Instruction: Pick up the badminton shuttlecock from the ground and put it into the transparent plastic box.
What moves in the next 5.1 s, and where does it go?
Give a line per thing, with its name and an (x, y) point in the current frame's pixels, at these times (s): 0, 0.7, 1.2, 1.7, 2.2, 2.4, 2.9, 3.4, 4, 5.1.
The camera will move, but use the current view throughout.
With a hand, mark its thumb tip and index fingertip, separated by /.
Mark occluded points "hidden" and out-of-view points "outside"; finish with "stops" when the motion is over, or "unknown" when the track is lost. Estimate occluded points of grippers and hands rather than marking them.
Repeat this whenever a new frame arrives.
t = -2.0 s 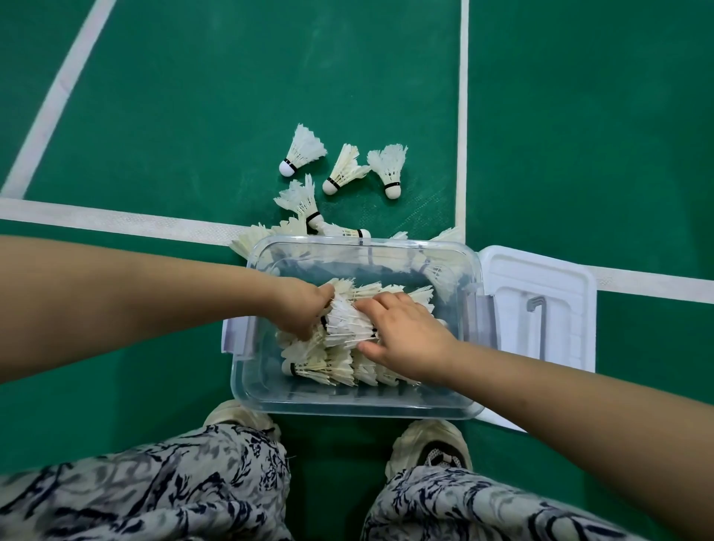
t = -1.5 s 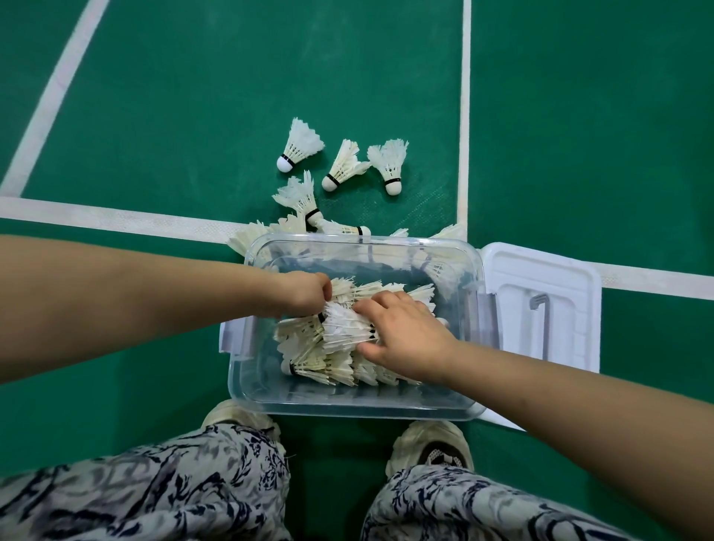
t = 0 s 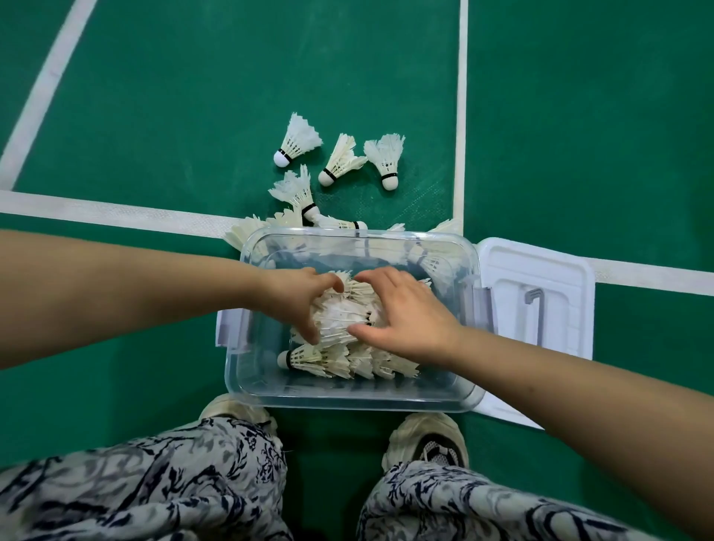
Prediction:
white feather shuttlecock: (297, 192) (297, 192) (297, 192) (297, 192) (307, 192) (305, 189) (309, 173) (295, 99) (315, 183) (380, 293)
cream feather shuttlecock: (284, 222) (284, 222) (284, 222) (284, 222) (299, 226) (300, 225) (302, 210) (293, 154) (295, 253) (277, 321)
cream feather shuttlecock: (247, 233) (247, 233) (247, 233) (247, 233) (271, 244) (272, 242) (281, 235) (275, 188) (267, 291) (248, 357)
left hand: (322, 344)/(345, 288) (327, 217)/(334, 220) (331, 240)/(333, 241) (317, 250)/(323, 176) (299, 253)/(318, 222) (300, 247)/(313, 221) (295, 221)/(309, 208) (302, 176)/(308, 146) (317, 278)/(325, 235) (312, 328)/(314, 301)
right hand: (346, 324)/(351, 271) (389, 205)/(384, 210) (379, 242)/(374, 247) (373, 221)/(366, 220) (372, 221)/(366, 225) (373, 221)/(367, 224) (357, 232)/(360, 235) (350, 250)/(353, 234) (397, 162)/(382, 169) (376, 263)/(390, 264)

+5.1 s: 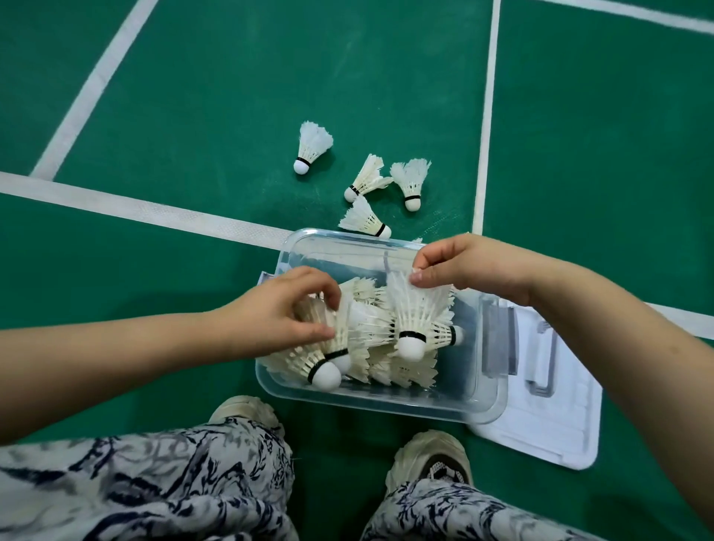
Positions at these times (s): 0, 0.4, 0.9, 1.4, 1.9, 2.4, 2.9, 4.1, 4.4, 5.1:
white feather shuttlecock: (415, 312) (364, 286) (336, 272) (335, 281) (337, 281) stops
cream feather shuttlecock: (336, 331) (317, 274) (309, 267) (306, 272) (317, 281) (350, 305) (382, 289) hidden hidden hidden
cream feather shuttlecock: (306, 363) (295, 307) (280, 293) (271, 301) (286, 307) (329, 329) (331, 317) (368, 320) (378, 342) (418, 296)
left hand: (343, 340)/(346, 314) (313, 262)/(314, 252) (297, 255)/(301, 248) (295, 263)/(301, 253) (306, 275)/(312, 260) (336, 302)/(348, 271) (326, 284)/(343, 263) (359, 301)/(371, 290) (372, 314)/(392, 311) (370, 298)/(379, 283)
right hand: (405, 282)/(420, 285) (384, 282)/(386, 287) (348, 255)/(343, 267) (334, 285)/(335, 291) (348, 273)/(342, 271) (357, 291)/(359, 296) (408, 273)/(406, 285) (341, 330)/(339, 286) (347, 340)/(358, 311) (422, 274)/(433, 292)

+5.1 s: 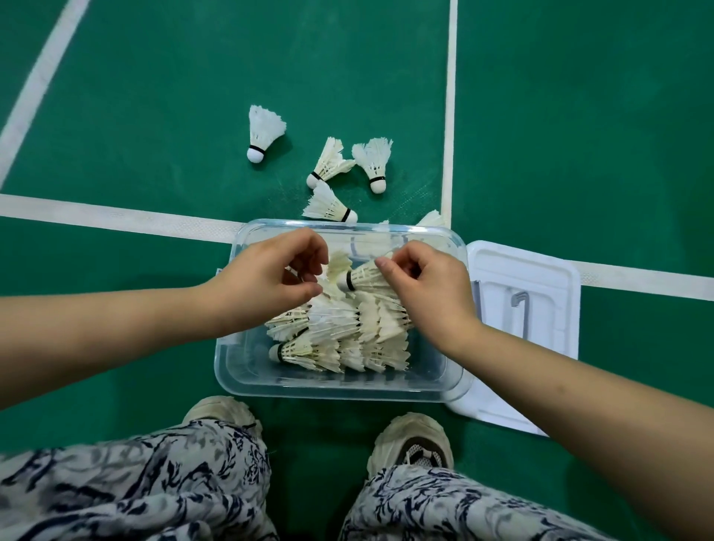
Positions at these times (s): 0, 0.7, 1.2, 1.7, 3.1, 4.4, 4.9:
ragged cream shuttlecock: (330, 163) (330, 163) (330, 163) (330, 163) (332, 155) (327, 203) (342, 230)
cream feather shuttlecock: (370, 279) (346, 277) stops
off-white feather shuttlecock: (328, 205) (328, 205) (328, 205) (328, 205) (327, 190) (405, 263) (367, 280)
left hand: (323, 285)/(327, 269) (319, 294)/(326, 271) (345, 195)/(351, 166) (331, 217)/(345, 136) (313, 199)/(326, 173) (302, 252)/(309, 222) (312, 270)/(322, 246)
right hand: (377, 256)/(389, 273) (351, 277)/(352, 281) (371, 224)/(372, 221) (362, 230)/(360, 229) (360, 247)/(357, 250) (412, 240)/(415, 261) (367, 269)/(365, 274)

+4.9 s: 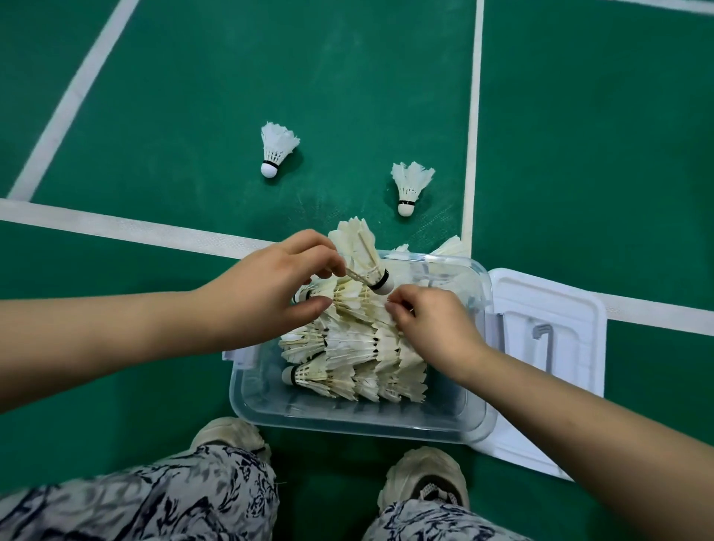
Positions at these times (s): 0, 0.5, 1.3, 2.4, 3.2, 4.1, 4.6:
bright white shuttlecock: (277, 148) (277, 148) (277, 148) (277, 148) (269, 127) (333, 172) (317, 190)
ragged cream shuttlecock: (363, 255) (381, 278) (429, 291) (400, 304) (395, 303) stops
white feather shuttlecock: (411, 186) (411, 186) (411, 186) (411, 186) (415, 173) (426, 172) (387, 297)
left hand: (334, 299)/(344, 275) (350, 298)/(356, 288) (352, 315)/(359, 309) (348, 336)/(370, 318) (293, 158)/(300, 141) (335, 160)/(347, 146) (315, 179)/(311, 181)
right hand: (388, 297)/(384, 302) (413, 284)/(392, 236) (442, 293)/(451, 299) (418, 304)/(425, 317) (418, 190)/(427, 193) (428, 169)/(429, 166) (403, 266)/(400, 275)

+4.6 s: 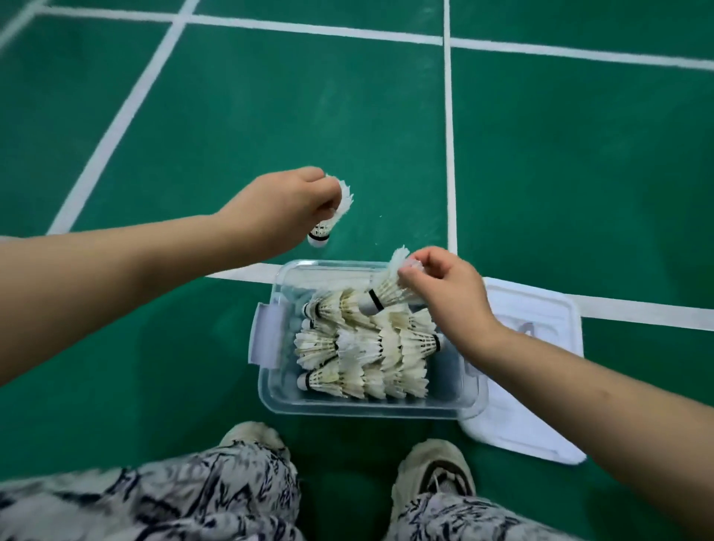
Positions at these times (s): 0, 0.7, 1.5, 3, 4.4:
transparent plastic box: (374, 339) (374, 339) (374, 339) (374, 339) (362, 364)
bright white shuttlecock: (330, 212) (334, 261) (374, 353) (356, 367) (334, 401)
white feather shuttlecock: (390, 283) (313, 377) (315, 383) (329, 373) (299, 396)
left hand: (327, 204)/(323, 206) (333, 262)/(331, 260) (388, 339)/(384, 330) (323, 395)/(332, 358) (407, 273)/(386, 278)
right hand: (400, 269)/(398, 275) (343, 387)/(335, 390) (363, 346)/(368, 323) (353, 370)/(365, 384) (430, 275)/(430, 302)

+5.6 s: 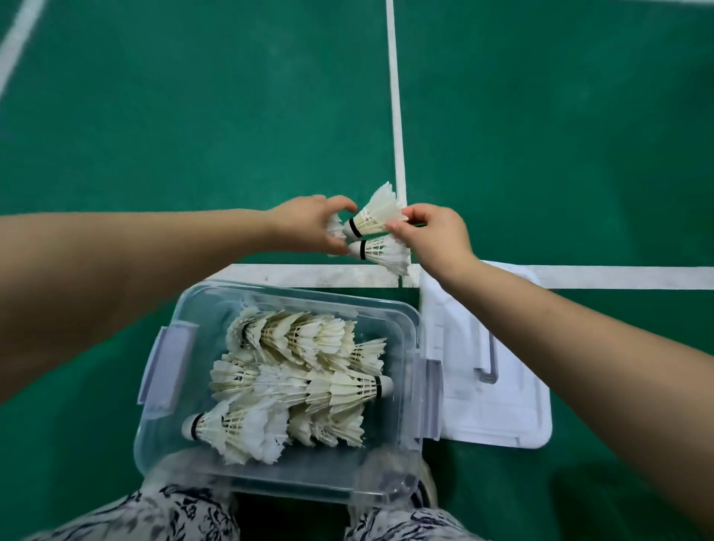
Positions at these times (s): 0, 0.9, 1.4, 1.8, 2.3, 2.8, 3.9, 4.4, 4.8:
transparent plastic box: (288, 390) (288, 390) (288, 390) (288, 390) (296, 375) stops
white feather shuttlecock: (336, 228) (241, 414) (254, 396) (234, 384) (239, 378) (252, 362) (211, 347) (216, 348) (239, 356)
cream feather shuttlecock: (375, 213) (303, 343) (297, 329) (297, 307) (286, 302) (292, 295) (293, 423) (285, 425) (275, 441)
white feather shuttlecock: (383, 251) (325, 403) (326, 383) (322, 352) (313, 341) (315, 334) (259, 347) (262, 351) (275, 366)
left hand: (354, 249)/(358, 209) (314, 402)/(320, 381) (307, 392)/(315, 379) (307, 365)/(305, 343) (296, 360)/(297, 333) (299, 344)/(301, 313) (245, 367)/(253, 308) (248, 374)/(258, 315) (277, 385)/(284, 315)
right hand: (387, 220)/(391, 215) (319, 343)/(328, 346) (313, 331)/(326, 332) (352, 304)/(364, 290) (392, 301)/(395, 295) (350, 271)/(355, 251) (301, 412)/(315, 432) (296, 442)/(304, 417) (290, 370)/(303, 375)

